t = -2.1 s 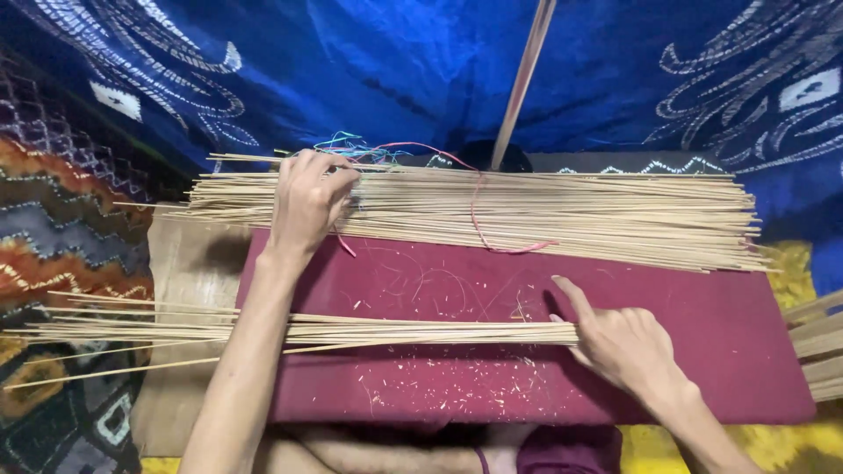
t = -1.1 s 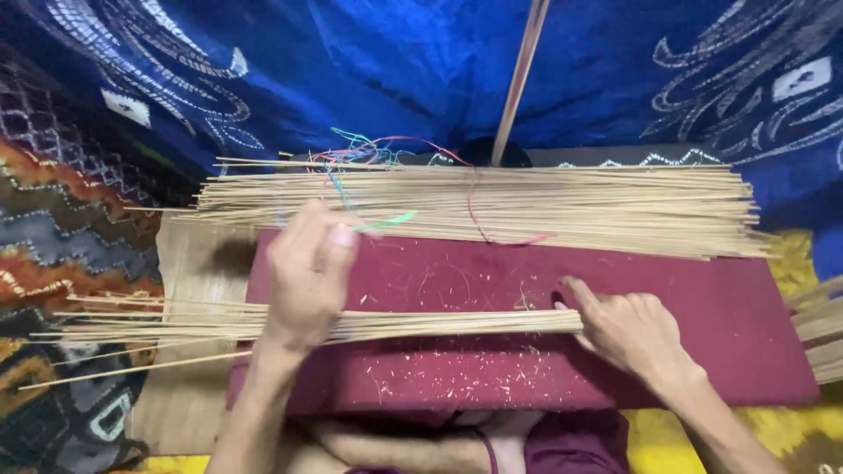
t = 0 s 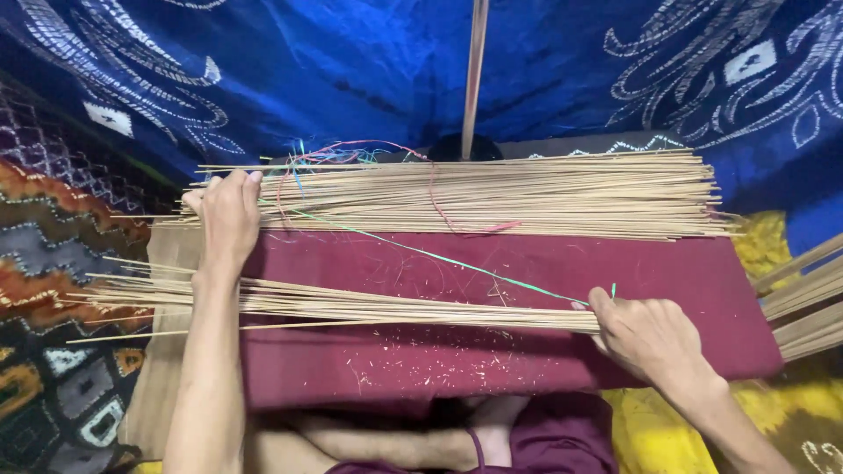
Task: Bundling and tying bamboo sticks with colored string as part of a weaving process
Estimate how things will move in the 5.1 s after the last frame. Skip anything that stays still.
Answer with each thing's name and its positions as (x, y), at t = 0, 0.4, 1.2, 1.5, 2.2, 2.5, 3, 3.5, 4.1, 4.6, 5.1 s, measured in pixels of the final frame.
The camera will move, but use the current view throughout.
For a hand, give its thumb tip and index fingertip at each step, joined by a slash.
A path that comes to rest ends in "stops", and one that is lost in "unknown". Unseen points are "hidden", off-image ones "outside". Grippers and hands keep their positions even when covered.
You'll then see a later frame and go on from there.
small bundle of bamboo sticks: (356, 307) (359, 297) (308, 353) (324, 360) (315, 363) (319, 361) (317, 358) (320, 359) (320, 354) (331, 362) (329, 369)
green plastic string: (395, 245) (423, 238) (489, 276) (431, 249) (421, 241) stops
blue plastic string: (298, 169) (298, 169) (298, 169) (298, 169) (308, 172) (302, 152) (319, 146) (394, 169) (513, 315) (478, 321) (454, 320)
left hand: (256, 175)/(256, 196) (260, 186)/(260, 182) (462, 273)/(471, 262) (383, 190)/(408, 158) (288, 171)/(301, 159) (295, 156)/(298, 152) (297, 156)/(298, 152) (362, 199)/(369, 185) (463, 305)/(464, 306) (377, 307)/(379, 313) (329, 300)/(325, 312)
right hand: (604, 318)/(615, 305) (609, 312)/(601, 275) (560, 318)/(574, 308) (570, 323)/(576, 314) (573, 313)/(564, 305) (571, 312)/(562, 299) (559, 317)/(563, 307) (557, 304)/(543, 270) (589, 326)/(591, 320) (601, 332)/(601, 323) (604, 333)/(601, 326)

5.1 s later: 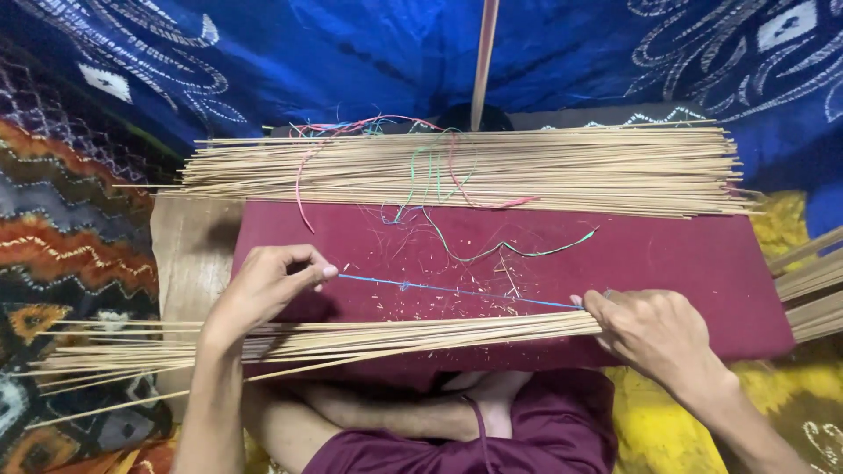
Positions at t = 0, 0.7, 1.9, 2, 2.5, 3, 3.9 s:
small bundle of bamboo sticks: (332, 340) (353, 331) (351, 334) (355, 313) (371, 328) (370, 324) (366, 323)
blue plastic string: (454, 291) (485, 289) (485, 291) (495, 288) (613, 302) (647, 285) (623, 294)
left hand: (330, 271)/(327, 283) (219, 226)/(195, 246) (587, 344)/(548, 332) (579, 333)/(533, 325) (576, 340)/(532, 335) (581, 321)/(526, 336) (570, 312)/(523, 330)
right hand: (611, 310)/(608, 304) (616, 313)/(614, 304) (594, 311)/(603, 312) (584, 338)/(614, 308) (750, 251)/(708, 288) (662, 338)/(707, 375) (641, 332)/(644, 316)

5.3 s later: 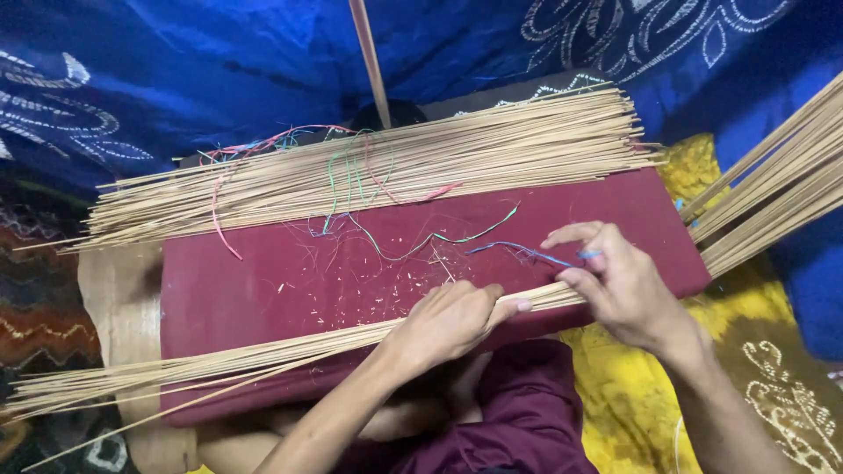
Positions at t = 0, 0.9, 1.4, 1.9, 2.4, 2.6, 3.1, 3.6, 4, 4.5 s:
small bundle of bamboo sticks: (310, 346) (309, 338) (302, 341) (301, 341) (296, 341) (287, 340) (293, 337) (286, 345) (282, 348) (298, 347)
blue plastic string: (540, 254) (589, 286) (617, 305) (516, 266) (525, 281) (517, 285) (512, 286) (495, 272) (497, 283) (507, 302)
left hand: (518, 304)/(490, 321) (525, 298)/(507, 294) (537, 295)/(501, 294) (534, 291)/(505, 246) (521, 273)/(473, 309) (504, 256)/(465, 300) (499, 264)/(473, 292) (494, 267)/(465, 299) (486, 268)/(466, 293) (498, 283)/(482, 296)
right hand: (559, 272)/(597, 271) (545, 259)/(566, 270) (678, 195)/(681, 214) (575, 291)/(565, 285) (585, 315)/(583, 310) (582, 334)/(577, 330) (602, 334)/(626, 276) (522, 308)/(509, 319) (525, 328)/(523, 346) (550, 260)/(540, 243)

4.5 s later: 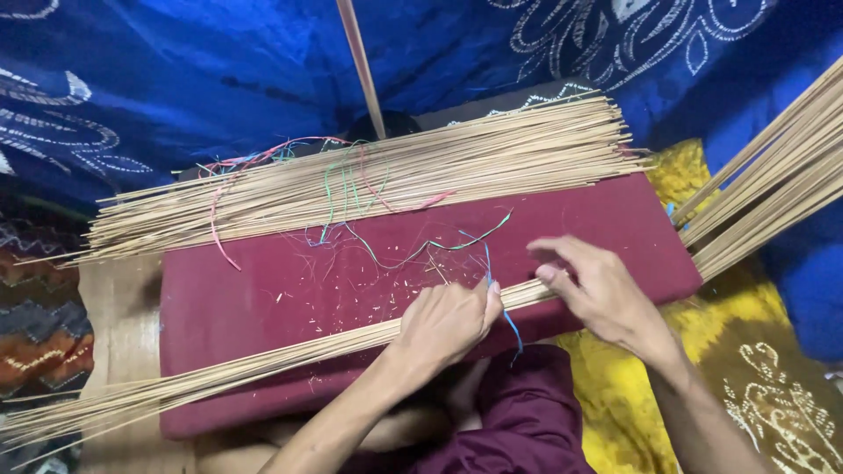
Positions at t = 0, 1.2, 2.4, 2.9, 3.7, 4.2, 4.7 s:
left hand: (492, 289)/(477, 303) (499, 295)/(480, 317) (488, 297)/(478, 301) (483, 290)/(461, 322) (497, 310)/(479, 345) (481, 282)/(469, 311) (496, 288)/(475, 313)
right hand: (542, 266)/(533, 250) (534, 300)/(544, 303) (628, 223)/(565, 192) (521, 346)/(517, 369) (533, 301)/(533, 316) (490, 338)/(495, 340) (509, 354)/(500, 356)

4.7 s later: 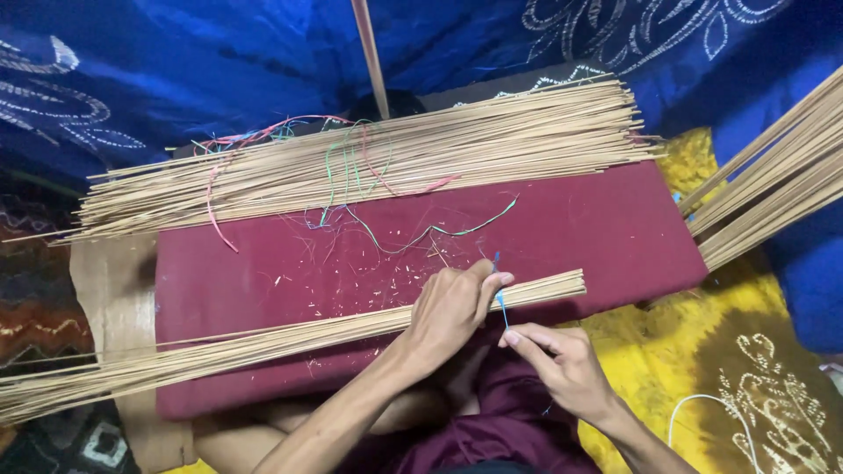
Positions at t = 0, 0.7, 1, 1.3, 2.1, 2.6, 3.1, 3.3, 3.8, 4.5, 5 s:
small bundle of bamboo sticks: (290, 340) (288, 342) (309, 339) (297, 337) (289, 327) (282, 331) stops
blue plastic string: (501, 300) (498, 317) (506, 327) (501, 315) (497, 279) (501, 290) (512, 291) (508, 281) (512, 259) (505, 283) (502, 285)
left hand: (504, 273)/(481, 299) (497, 282)/(476, 298) (510, 294)/(492, 315) (501, 284)/(489, 300) (496, 245)/(482, 262) (499, 260)/(482, 271) (497, 278)/(509, 275) (499, 278)/(508, 280) (496, 271)/(503, 277) (489, 274)/(495, 255) (482, 256)/(470, 271)
right hand: (513, 340)/(504, 343) (511, 355)/(508, 372) (523, 321)/(533, 345) (523, 278)/(538, 296) (511, 328)/(500, 327) (530, 338)/(524, 339) (551, 285)/(532, 293) (529, 263)/(519, 281) (499, 292)/(502, 287) (516, 288)/(513, 288) (514, 284)/(516, 283)

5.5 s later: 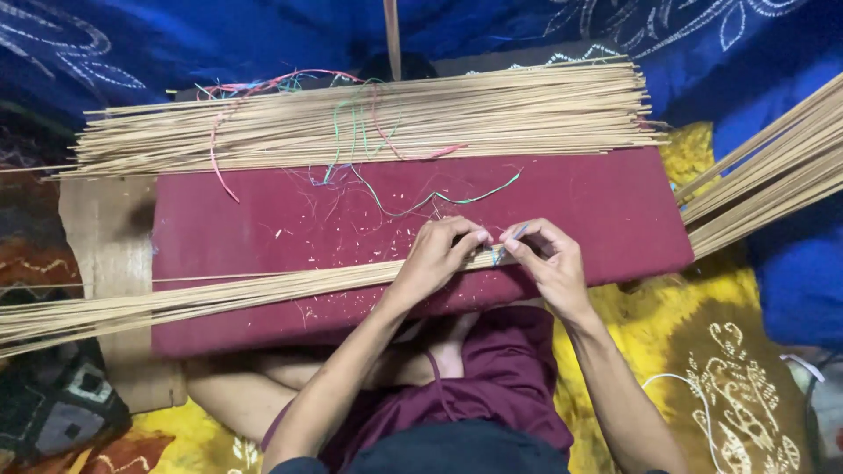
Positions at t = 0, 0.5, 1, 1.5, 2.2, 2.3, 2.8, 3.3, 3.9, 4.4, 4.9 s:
small bundle of bamboo sticks: (277, 287) (277, 287) (277, 287) (277, 287) (264, 297) (266, 294) (269, 297) (258, 297) (265, 300) (261, 294) (259, 293)
left hand: (485, 236)/(484, 246) (491, 250)/(496, 250) (483, 248)/(486, 251) (475, 242)/(481, 250) (488, 246)/(478, 252) (488, 249)/(472, 253) (478, 261)/(466, 262) (476, 261)/(459, 264) (480, 266)/(466, 268) (484, 255)/(488, 251) (481, 250)/(494, 242)
right hand: (504, 243)/(508, 241) (495, 233)/(505, 233) (511, 245)/(500, 244) (492, 260)/(487, 226) (511, 229)/(511, 231) (512, 224)/(516, 226) (517, 217)/(522, 222) (518, 231)/(518, 229) (484, 234)/(490, 237) (491, 230)/(497, 230) (497, 231)/(497, 229)

